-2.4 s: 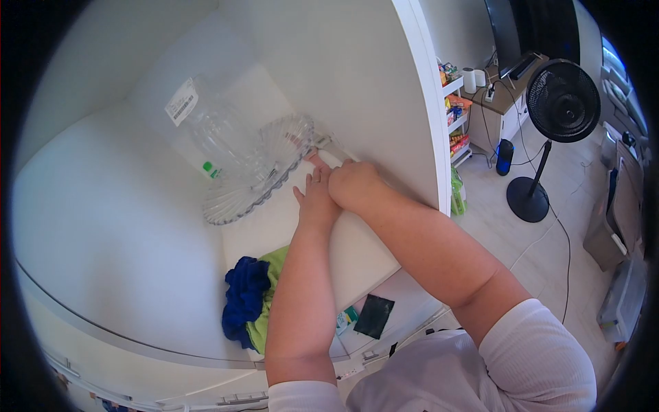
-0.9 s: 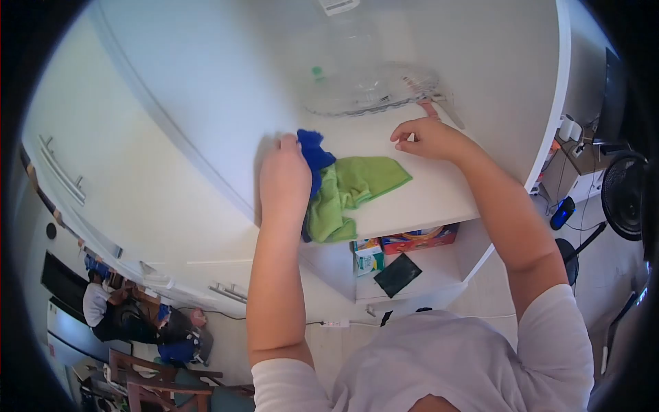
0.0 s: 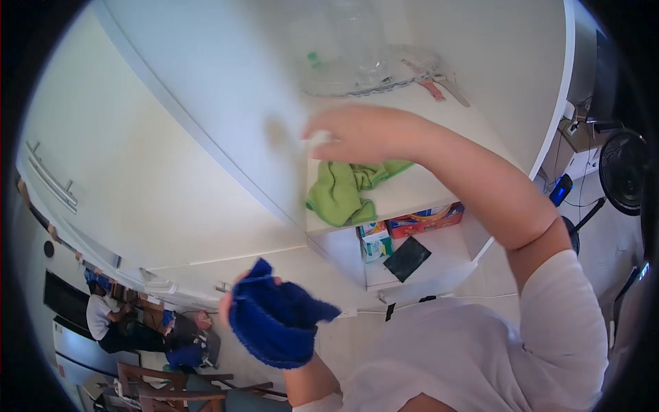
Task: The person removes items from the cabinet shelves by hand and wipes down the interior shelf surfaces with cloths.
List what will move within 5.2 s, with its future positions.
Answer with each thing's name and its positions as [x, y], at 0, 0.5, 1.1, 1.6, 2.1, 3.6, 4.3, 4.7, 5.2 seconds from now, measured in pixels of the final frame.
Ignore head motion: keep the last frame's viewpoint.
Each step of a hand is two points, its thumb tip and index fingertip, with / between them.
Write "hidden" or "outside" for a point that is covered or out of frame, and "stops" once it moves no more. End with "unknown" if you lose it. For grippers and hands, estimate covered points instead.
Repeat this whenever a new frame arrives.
blue cloth: [274, 317] [335, 296] [357, 289] [348, 291] [395, 278] [409, 275] [453, 187] [514, 182] [514, 183]
green cloth: [345, 188] [340, 161] [403, 151] [490, 155] [504, 177] [532, 175] [567, 281] [557, 292] [578, 251]
left hand: [233, 297]/[250, 270] [332, 278]/[318, 263] [350, 276]/[353, 258] [340, 266]/[353, 255] [401, 259]/[404, 242] [410, 228]/[436, 238] [456, 169]/[450, 154] [501, 167]/[502, 156] [515, 184]/[519, 174]
right hand: [317, 157]/[311, 140] [327, 163]/[325, 152] [364, 179]/[367, 167] [481, 155]/[485, 147] [502, 173]/[502, 162] [528, 185]/[527, 171] [580, 236]/[579, 226] [602, 307]/[604, 301] [591, 223]/[586, 219]

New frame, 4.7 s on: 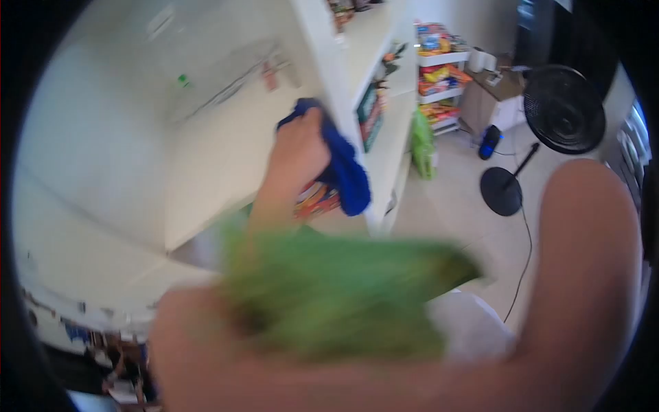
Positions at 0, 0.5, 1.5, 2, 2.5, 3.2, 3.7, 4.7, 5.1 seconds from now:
blue cloth: [338, 154] [269, 166] [239, 336] [279, 323] [260, 341] [334, 310] [334, 296] [302, 294] [290, 307]
green cloth: [340, 294] [426, 224] [292, 312] [337, 300] [321, 326] [363, 284] [361, 283] [330, 278] [326, 295]
left hand: [309, 144]/[311, 132] [319, 161]/[321, 148] [278, 330]/[273, 314] [310, 311]/[310, 306] [307, 329]/[303, 325] [364, 374]/[360, 373] [359, 372]/[356, 372] [305, 298]/[310, 298] [316, 289]/[316, 283]
right hand: [413, 331]/[402, 327] [416, 188]/[397, 184] [273, 293]/[264, 298] [305, 289]/[308, 291] [298, 285]/[293, 276] [360, 295]/[349, 282] [357, 291]/[348, 278] [328, 289]/[323, 269] [325, 305]/[324, 281]

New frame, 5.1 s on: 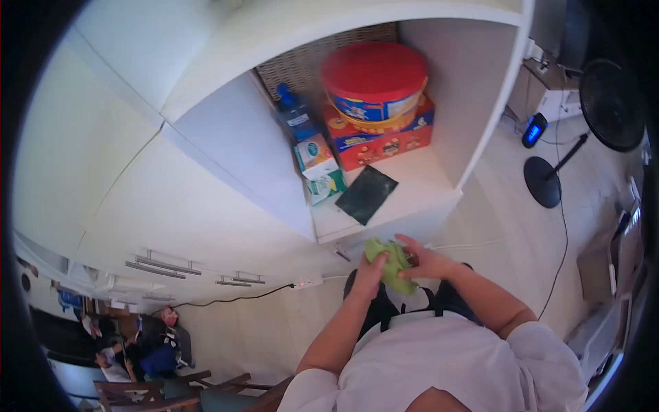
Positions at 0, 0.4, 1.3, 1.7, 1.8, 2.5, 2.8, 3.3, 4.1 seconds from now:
blue cloth: [397, 265] [381, 270] [359, 204] stops
green cloth: [391, 264] [357, 262] [369, 167] stops
round tub with red lid: [374, 84] [374, 84] [376, 78] [382, 92] [389, 139] [393, 212] [383, 285] outside outside
left hand: [385, 252]/[380, 245] [342, 246]/[345, 237] [335, 191]/[316, 184] [315, 165]/[316, 151] [314, 183]/[322, 154] [348, 240]/[345, 228] [354, 346]/[351, 329] outside [363, 283]/[366, 283]
right hand: [401, 274]/[398, 241] [431, 119]/[431, 115] [408, 86]/[407, 87] [430, 113]/[432, 98] [443, 168]/[448, 136] [441, 230]/[441, 190] [449, 268]/[412, 225] [457, 311]/[430, 306] [421, 100]/[410, 126]

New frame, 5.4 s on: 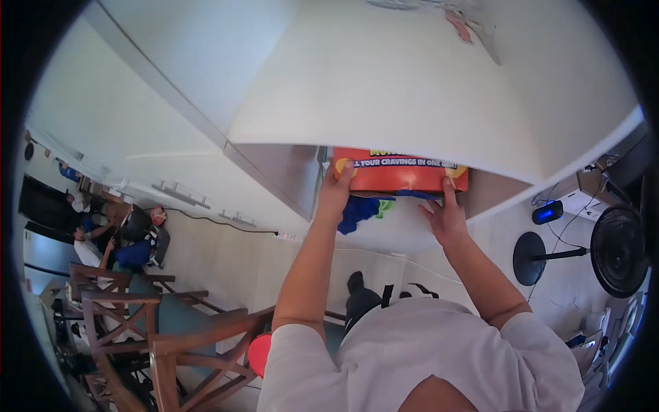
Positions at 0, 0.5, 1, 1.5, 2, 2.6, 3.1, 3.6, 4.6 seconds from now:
red snack box: [399, 172] [355, 241] [258, 357] [263, 363] stops
blue ethyl alcohol bottle: [335, 117] [335, 117] [335, 117] [335, 117] [335, 117] [347, 120] [388, 143] [353, 313] [399, 111]
left hand: [348, 161]/[345, 157] [308, 320]/[306, 303] [260, 406]/[260, 400] [241, 387]/[222, 390] [328, 298]/[324, 281] [319, 286]/[314, 269] [351, 299]/[343, 280] [374, 330]/[319, 321] [310, 355]/[253, 320]
right hand: [447, 179]/[444, 179] [431, 267]/[433, 239] [378, 356]/[352, 339] [394, 303]/[379, 285] [338, 125]/[341, 109] [369, 103]/[370, 89] [392, 118]/[394, 99] [365, 319]/[348, 319] [403, 290]/[466, 59]

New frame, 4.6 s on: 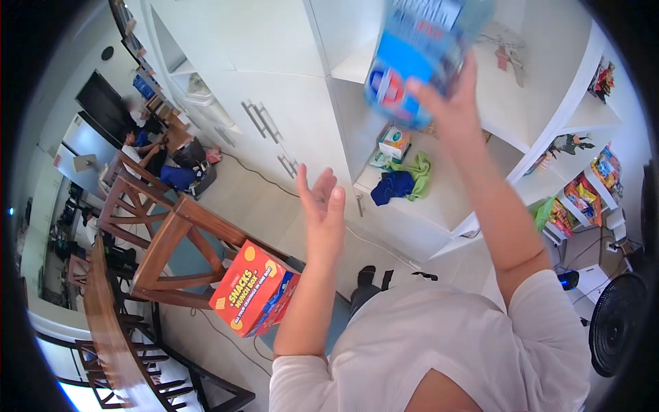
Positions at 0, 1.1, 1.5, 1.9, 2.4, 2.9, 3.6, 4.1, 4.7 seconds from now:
blue ethyl alcohol bottle: [422, 57] [437, 28] [436, 30] [441, 35] [439, 49] stops
tissue and wet wipe packs: [391, 146] [391, 146] [391, 146] [391, 146] [391, 146] [391, 146] [393, 144] [375, 142] [388, 50]
left hand: [335, 186]/[302, 168] [367, 47]/[365, 39] [351, 58]/[351, 51] [318, 120]/[318, 109] [351, 204]/[345, 204] [354, 202]/[354, 188] [359, 191]/[355, 172] [372, 173]/[344, 150] [376, 32]/[360, 32]
right hand: [407, 86]/[449, 40] [433, 61]/[479, 36] [431, 59]/[476, 35] [431, 57]/[485, 34] [415, 145]/[413, 133] [410, 136]/[412, 142] [401, 133]/[399, 135] [397, 182]/[411, 119] [437, 192]/[432, 178]

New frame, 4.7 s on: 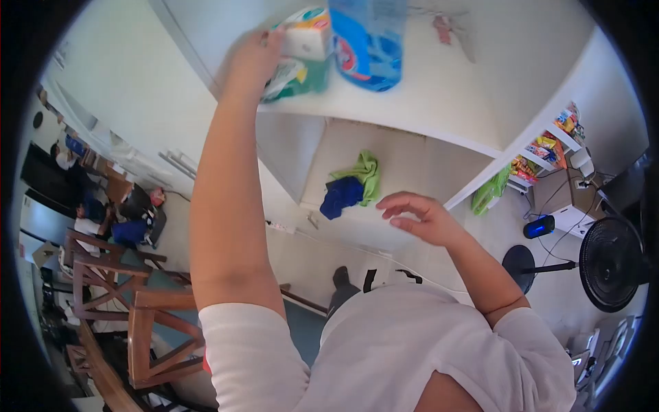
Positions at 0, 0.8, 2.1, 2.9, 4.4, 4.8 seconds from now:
blue cloth: [341, 196] [334, 205] [238, 350] [238, 350] [238, 350] [239, 343]
green cloth: [364, 174] [340, 185] [213, 333] stops
tissue and wet wipe packs: [299, 54] [291, 70] stops
left hand: [279, 35]/[260, 39] [314, 254]/[299, 236] [269, 257]/[250, 239] [336, 192]/[332, 176] [301, 234]/[296, 225] [224, 336]/[214, 336]
right hand: [394, 222]/[384, 207] [348, 198]/[347, 185] [393, 110]/[391, 113] [382, 54]/[379, 34] [366, 74]/[373, 55] [352, 212]/[346, 201]

